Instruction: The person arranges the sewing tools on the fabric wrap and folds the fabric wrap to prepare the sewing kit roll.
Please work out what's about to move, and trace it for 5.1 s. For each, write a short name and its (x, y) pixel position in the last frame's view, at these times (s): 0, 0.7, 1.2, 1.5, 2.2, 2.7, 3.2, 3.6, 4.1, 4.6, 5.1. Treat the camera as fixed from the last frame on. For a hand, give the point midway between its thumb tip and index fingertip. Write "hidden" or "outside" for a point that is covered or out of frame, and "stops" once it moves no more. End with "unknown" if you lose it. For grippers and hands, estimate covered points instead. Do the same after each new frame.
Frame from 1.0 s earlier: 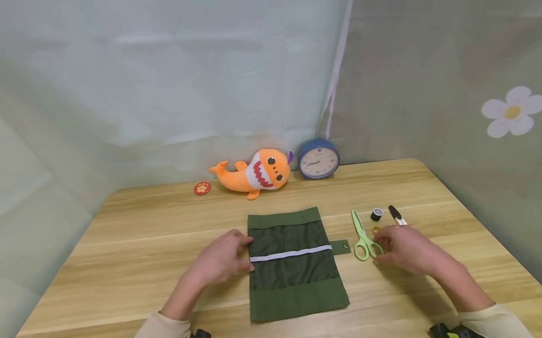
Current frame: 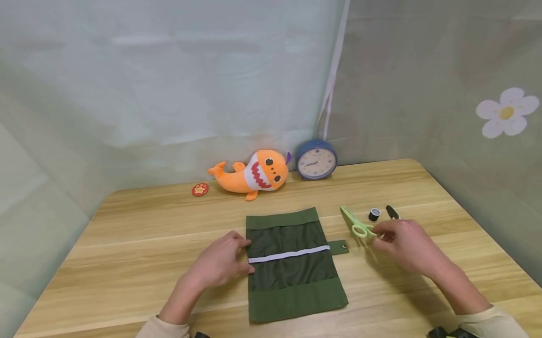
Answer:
light green scissors: (357, 224) (358, 207) (357, 207) (349, 205) (318, 209) (303, 209) (282, 214) (275, 217) (267, 223) (263, 230) (262, 235)
right hand: (363, 238) (374, 208) (370, 196) (361, 193) (327, 195) (311, 195) (288, 197) (279, 200) (269, 204) (262, 209) (259, 215)

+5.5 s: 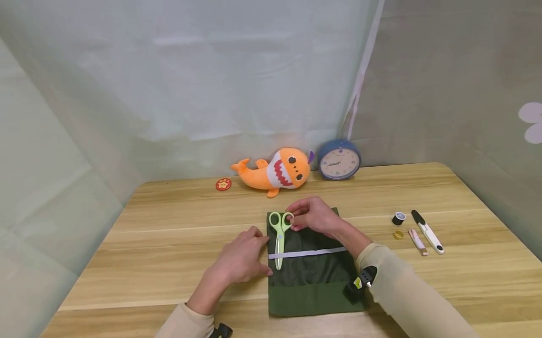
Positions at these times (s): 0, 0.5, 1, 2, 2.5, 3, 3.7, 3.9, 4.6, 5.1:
light green scissors: (280, 237) (279, 244) (278, 246) stops
left hand: (261, 258) (261, 259) (261, 260) (261, 261) (260, 260) (260, 254) (280, 257) stops
right hand: (279, 218) (277, 224) (276, 227) (274, 229) (281, 220) (322, 202) (392, 200) (393, 206) (389, 216) (385, 209)

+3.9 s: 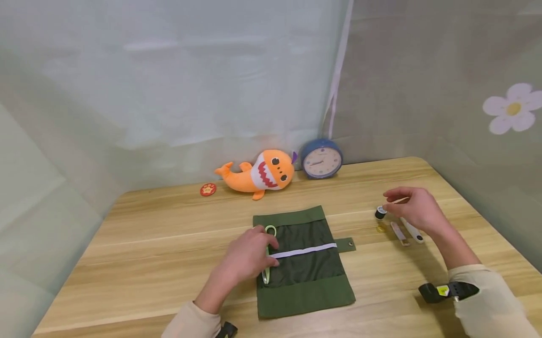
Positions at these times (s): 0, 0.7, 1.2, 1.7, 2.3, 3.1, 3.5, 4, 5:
black thread spool: (380, 212) (380, 212) (374, 208) (355, 200) (316, 200) (288, 230) (284, 241) (285, 243) (284, 246)
right hand: (375, 201) (372, 211) (368, 204) (349, 198) (310, 199) (282, 227) (277, 237) (276, 240) (272, 243)

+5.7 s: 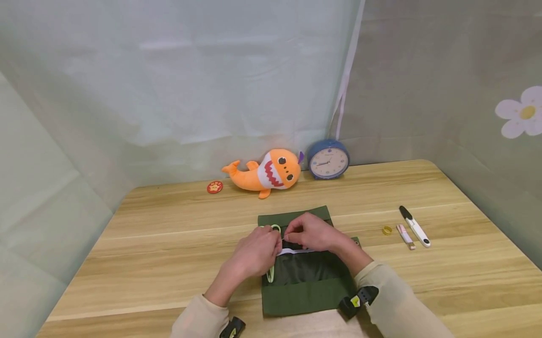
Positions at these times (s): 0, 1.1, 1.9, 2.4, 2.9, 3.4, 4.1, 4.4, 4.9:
left hand: (268, 253) (268, 259) (268, 259) (268, 259) (269, 259) (276, 255) (287, 255) stops
right hand: (276, 241) (277, 251) (278, 258) (278, 258) (277, 255) (328, 210) (411, 224) (415, 234) (416, 240)

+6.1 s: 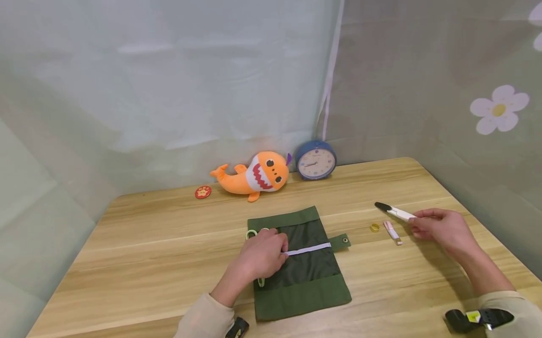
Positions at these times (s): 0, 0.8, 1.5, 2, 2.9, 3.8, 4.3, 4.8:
white thread snips with black cap: (396, 212) (384, 200) (371, 200) (362, 201) (330, 206) (302, 223) (300, 226) (297, 228)
right hand: (403, 219) (394, 204) (377, 198) (370, 195) (335, 193) (300, 205) (296, 207) (292, 209)

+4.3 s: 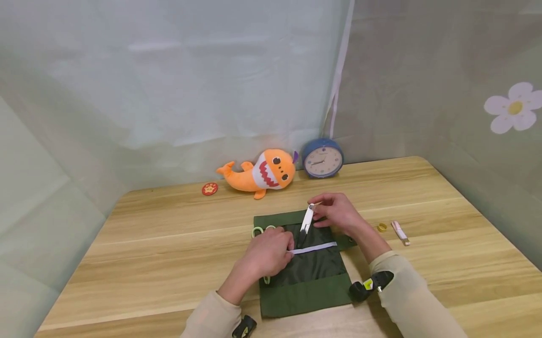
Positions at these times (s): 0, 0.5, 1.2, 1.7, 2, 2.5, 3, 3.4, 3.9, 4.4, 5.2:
white thread snips with black cap: (306, 224) (303, 227) (299, 233) (297, 241) (297, 242) (296, 245) (297, 247) (297, 250) (297, 252) stops
left hand: (282, 255) (282, 255) (282, 255) (281, 255) (281, 255) (281, 255) (280, 255) (281, 254) (281, 254) (282, 255) (286, 242)
right hand: (302, 206) (298, 208) (290, 213) (284, 219) (285, 221) (283, 225) (283, 228) (282, 230) (282, 232) (283, 230) (345, 202)

